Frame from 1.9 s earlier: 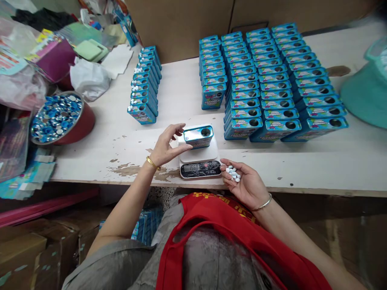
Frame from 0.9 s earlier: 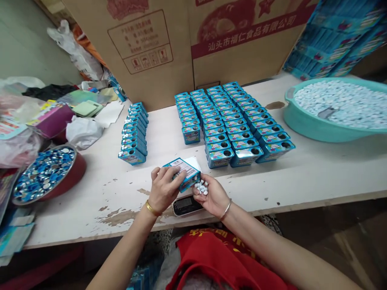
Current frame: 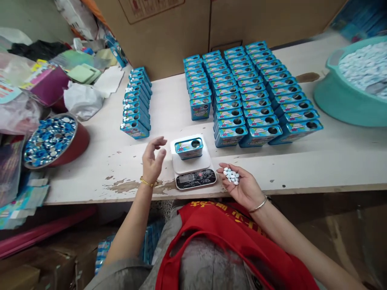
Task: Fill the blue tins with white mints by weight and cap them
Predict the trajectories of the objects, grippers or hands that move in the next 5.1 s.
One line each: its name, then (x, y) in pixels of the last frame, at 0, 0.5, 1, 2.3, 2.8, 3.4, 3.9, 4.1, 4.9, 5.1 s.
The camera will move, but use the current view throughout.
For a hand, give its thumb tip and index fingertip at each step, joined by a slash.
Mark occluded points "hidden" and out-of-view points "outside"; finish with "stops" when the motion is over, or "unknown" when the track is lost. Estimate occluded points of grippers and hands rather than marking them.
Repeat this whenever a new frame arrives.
blue mint tin: (134, 129) (134, 129) (134, 129) (134, 129) (139, 132) (192, 147) (192, 147) (192, 147) (178, 152) (179, 152)
handful of white mints: (231, 175) (227, 180) (228, 177) (237, 168) (230, 165) (230, 162) (226, 162) (221, 163) (216, 167) (219, 168)
left hand: (165, 149)/(164, 138) (222, 197)/(225, 187) (227, 183)/(225, 185) (178, 116)/(169, 105) (145, 133)/(143, 133) (190, 136)/(184, 127) (169, 139)/(175, 144) (167, 140)/(172, 147) (182, 164)/(176, 145) (185, 164)/(179, 139)
right hand: (228, 167)/(224, 164) (229, 173)/(219, 165) (227, 170)/(218, 162) (235, 163)/(231, 156) (232, 158)/(227, 154) (232, 155)/(226, 152) (226, 155)/(222, 152) (221, 156)/(216, 153) (217, 160)/(211, 158) (218, 160)/(213, 158)

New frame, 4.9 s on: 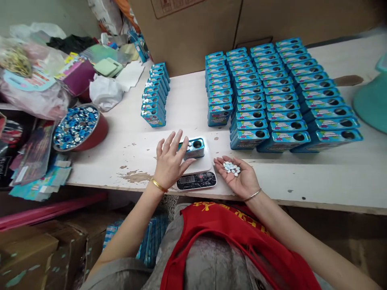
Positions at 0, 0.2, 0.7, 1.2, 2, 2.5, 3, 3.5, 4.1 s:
blue mint tin: (193, 148) (195, 148) (220, 117) (220, 123) stops
blue mint tin: (153, 118) (153, 118) (153, 118) (149, 118) (199, 152) (194, 151) stops
handful of white mints: (231, 168) (234, 169) (237, 170) (231, 176) (238, 174) (239, 196) (241, 200) (230, 176) (239, 184)
left hand: (196, 160)/(193, 140) (201, 161)/(197, 135) (219, 123)/(221, 109) (156, 119)/(151, 114) (204, 158)/(200, 149) (235, 212)/(235, 199) (238, 200)/(238, 197) (216, 171)/(219, 172) (231, 185)/(234, 180)
right hand: (233, 160)/(227, 158) (234, 161)/(228, 158) (236, 160)/(231, 159) (229, 167)/(225, 164) (239, 166)/(234, 163) (237, 183)/(226, 180) (233, 186)/(226, 182) (229, 164)/(221, 158) (235, 171)/(225, 164)

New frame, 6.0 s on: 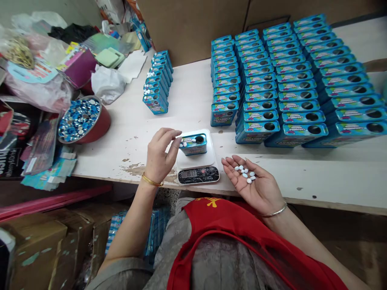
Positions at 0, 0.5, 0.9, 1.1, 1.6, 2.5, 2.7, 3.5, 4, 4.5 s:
blue mint tin: (155, 103) (155, 103) (155, 103) (155, 103) (155, 103) (155, 103) (149, 103) (171, 141) (168, 143) (168, 143)
handful of white mints: (245, 173) (244, 174) (244, 174) (243, 174) (244, 173) (238, 171) (232, 164) (202, 156) (224, 175) (224, 189)
white digital scale: (197, 160) (197, 160) (197, 160) (197, 160) (197, 160) (197, 160) (197, 160) (197, 160) (197, 160) (175, 166)
left hand: (180, 139)/(184, 135) (188, 160)/(185, 141) (186, 156)/(185, 140) (186, 156)/(185, 141) (196, 149)/(195, 134) (175, 98)/(170, 89) (152, 106)/(149, 100) (170, 143)/(170, 144) (143, 155)/(144, 155) (161, 180)/(167, 179)
right hand: (243, 163)/(237, 156) (244, 164)/(237, 158) (243, 165)/(237, 159) (241, 164)/(235, 159) (241, 164)/(236, 159) (233, 162)/(229, 157) (227, 155)/(222, 151) (199, 148)/(195, 146) (220, 164)/(214, 165) (218, 178)/(212, 180)

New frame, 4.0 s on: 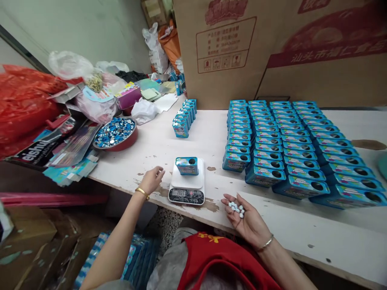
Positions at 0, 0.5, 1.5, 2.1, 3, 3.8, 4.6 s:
blue mint tin: (187, 166) (187, 166) (193, 166) (236, 168) stops
handful of white mints: (236, 209) (235, 224) (235, 215) (237, 212) (232, 192) (232, 197) (226, 206)
left hand: (165, 172)/(164, 172) (174, 200)/(179, 200) (199, 171)/(196, 160) (230, 209)/(234, 209) (195, 160)/(197, 161) (186, 162)/(189, 158) (221, 214)/(226, 203)
right hand: (233, 197)/(227, 196) (230, 211)/(224, 210) (233, 200)/(223, 198) (231, 197)/(227, 193) (226, 179)/(220, 175) (231, 192)/(227, 189) (227, 199)/(220, 195)

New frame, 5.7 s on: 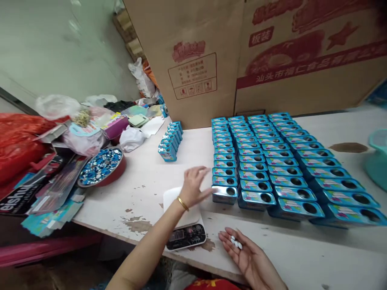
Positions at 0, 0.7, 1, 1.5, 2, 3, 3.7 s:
blue mint tin: (167, 154) (167, 166) (183, 204) (180, 206) (180, 206) (182, 202) (181, 197)
handful of white mints: (236, 242) (235, 240) (238, 256) (235, 274) hidden hidden hidden
left hand: (213, 185)/(208, 168) (168, 168)/(169, 167) (183, 204)/(184, 198) (237, 279)/(234, 267) (229, 262)/(231, 260) (177, 203)/(181, 200) (175, 219)/(170, 201)
right hand: (233, 231)/(228, 229) (232, 230)/(227, 230) (235, 243)/(228, 243) (234, 251)/(224, 249) (229, 251)/(225, 246) (191, 182)/(180, 180) (194, 193)/(191, 184)

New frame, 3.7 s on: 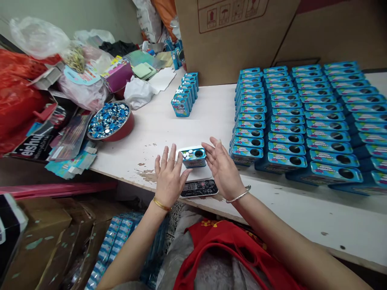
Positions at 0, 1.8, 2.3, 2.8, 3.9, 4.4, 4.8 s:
handful of white mints: hidden hidden hidden (298, 125) (226, 162) (240, 201) (236, 192)
right hand: (219, 143)/(210, 138) outside unknown

